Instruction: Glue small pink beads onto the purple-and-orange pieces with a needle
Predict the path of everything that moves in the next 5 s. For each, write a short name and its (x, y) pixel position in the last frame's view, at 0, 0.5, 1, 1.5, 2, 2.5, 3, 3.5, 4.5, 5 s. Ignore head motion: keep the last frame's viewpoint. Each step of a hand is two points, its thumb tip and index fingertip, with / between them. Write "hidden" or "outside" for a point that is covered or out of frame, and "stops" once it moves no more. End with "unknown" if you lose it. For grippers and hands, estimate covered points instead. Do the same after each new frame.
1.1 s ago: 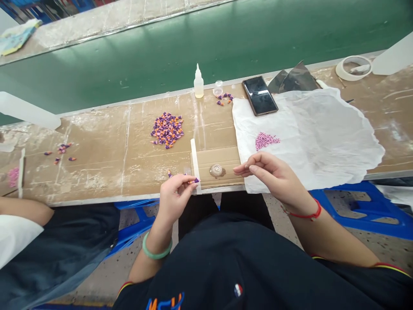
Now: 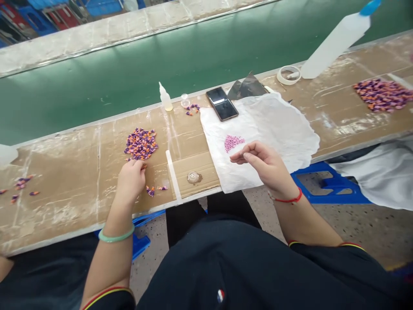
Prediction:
thin needle: (234, 161) (237, 156) hidden hidden hidden (216, 179) (210, 183) (207, 179) (193, 179) (188, 178)
purple-and-orange piece: hidden (144, 168) (158, 182) (168, 186) (183, 193) (213, 184) (207, 186) (203, 183) (189, 197) (186, 194)
left hand: (144, 168)/(147, 167) (149, 170)/(151, 170) (164, 182)/(162, 181) (172, 188)/(166, 187) (183, 190)/(182, 194) (216, 180)/(214, 187) (207, 184)/(206, 190) (200, 182)/(198, 185) (185, 200)/(184, 199) (179, 198)/(178, 197)
right hand: (242, 154)/(242, 157) (241, 154)/(238, 155) (233, 155)/(230, 158) (232, 156)/(231, 159) (230, 157)/(229, 160) (219, 174)/(218, 182) (214, 179)/(216, 185) (208, 179)/(211, 186) (195, 174)/(200, 178) (189, 178)/(194, 181)

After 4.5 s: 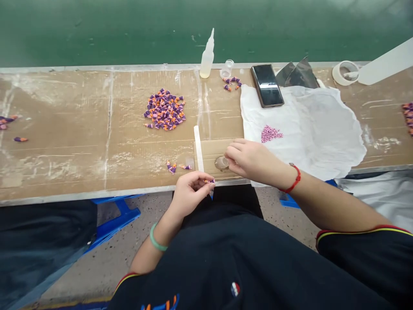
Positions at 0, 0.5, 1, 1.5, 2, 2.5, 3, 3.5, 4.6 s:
thin needle: (237, 163) (226, 161) (234, 180) (245, 184) (244, 183) (251, 180) (263, 161) (268, 159) hidden
purple-and-orange piece: (210, 181) (210, 178) (228, 182) (241, 185) (242, 182) (244, 183) (191, 166) (170, 156) (170, 156)
left hand: (216, 185)/(212, 183) (216, 181)/(210, 179) (233, 189)/(225, 183) (242, 191)/(238, 186) (243, 186)/(239, 183) (247, 188)/(240, 181) (193, 168)/(195, 168) (146, 127)/(147, 124) (208, 171)/(206, 173)
right hand: (228, 158)/(234, 164) (228, 160)/(234, 166) (232, 181)/(239, 184) (245, 183)/(247, 190) (246, 181)/(247, 190) (254, 178)/(252, 181) (273, 156)/(269, 159) (279, 152)/(272, 156) (263, 146)/(260, 148)

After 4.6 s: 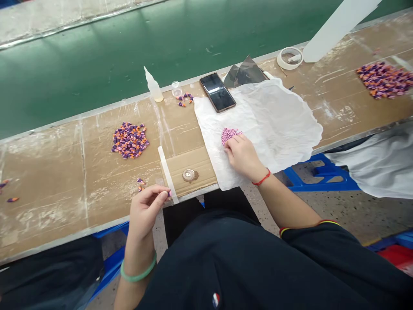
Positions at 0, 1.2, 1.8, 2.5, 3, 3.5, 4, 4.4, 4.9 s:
thin needle: hidden (203, 189) (197, 187) (187, 172) (176, 183) (183, 196) stops
purple-and-orange piece: (168, 195) (197, 191) (190, 189) (179, 191) (171, 195) (178, 198) (181, 198) (179, 195) (179, 195)
left hand: (168, 191)/(169, 193) (199, 189)/(198, 194) (191, 187)/(191, 190) (183, 194)/(182, 192) (172, 200)/(172, 196) (179, 205)/(176, 199) (183, 204)/(179, 199) (179, 203)/(177, 197) (179, 204)/(176, 199)
right hand: (228, 149)/(226, 152) (207, 184)/(210, 189) (204, 185)/(206, 190) (191, 172)/(195, 176) (178, 184)/(184, 185) (181, 198)/(187, 200) (188, 196)/(191, 201) stops

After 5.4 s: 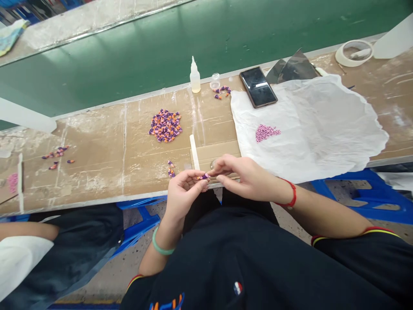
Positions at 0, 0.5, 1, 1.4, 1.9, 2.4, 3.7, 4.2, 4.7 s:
thin needle: (213, 177) (236, 163) (246, 158) (252, 156) (262, 154) (268, 152) (270, 153) (261, 150) (266, 150)
purple-and-orange piece: (205, 177) (192, 176) (182, 170) stops
left hand: (211, 182)/(206, 177) (192, 176)/(194, 177) (171, 160)/(173, 158) (159, 149)/(161, 147) (164, 142)/(164, 142) (161, 142)/(163, 142) (156, 151)/(151, 157) (161, 160)/(156, 154) (158, 155)/(155, 155)
right hand: (220, 177)/(218, 176) (242, 159)/(242, 162) (251, 153)/(253, 156) (259, 152)/(259, 155) (270, 148)/(269, 150) (275, 146)/(275, 149) (278, 148)/(276, 149) (266, 146)/(265, 147) (273, 145)/(272, 146)

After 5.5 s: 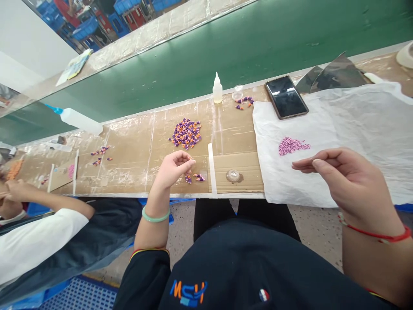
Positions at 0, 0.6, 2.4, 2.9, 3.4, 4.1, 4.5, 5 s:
purple-and-orange piece: (190, 162) (194, 165) hidden hidden (227, 194) (302, 160) (280, 165) (274, 179)
right hand: (310, 163)/(310, 165) (310, 159)/(309, 160) (275, 153)/(273, 153) (290, 149)/(288, 152) (301, 148)/(295, 146) (325, 169)/(310, 166) (295, 174)/(292, 173) (289, 179)/(286, 184)

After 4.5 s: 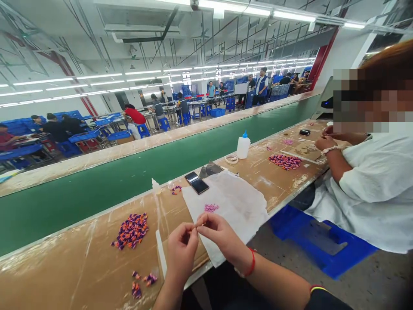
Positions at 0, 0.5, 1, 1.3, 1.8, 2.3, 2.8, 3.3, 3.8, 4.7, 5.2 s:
purple-and-orange piece: (196, 228) (194, 240) (194, 236) hidden hidden hidden (166, 290) (166, 279) (161, 273) (167, 272) (167, 270)
left hand: (195, 229)/(198, 235) (195, 239)/(196, 247) (197, 234)/(192, 242) (196, 233)/(192, 241) (186, 243)/(191, 249) (172, 247)/(173, 247) (170, 279)/(168, 288) (169, 278)/(166, 284) (160, 275)/(161, 276) (168, 275)/(167, 275) (167, 273)/(166, 275)
right hand: (196, 230)/(198, 230) (201, 235)/(200, 240) (198, 232)/(201, 239) (196, 233)/(197, 242) (193, 240)/(195, 245) (187, 239)/(188, 243) (185, 249)/(188, 253) (179, 253)/(184, 255) (167, 267)/(171, 270) (175, 269)/(176, 276) (172, 268)/(174, 277)

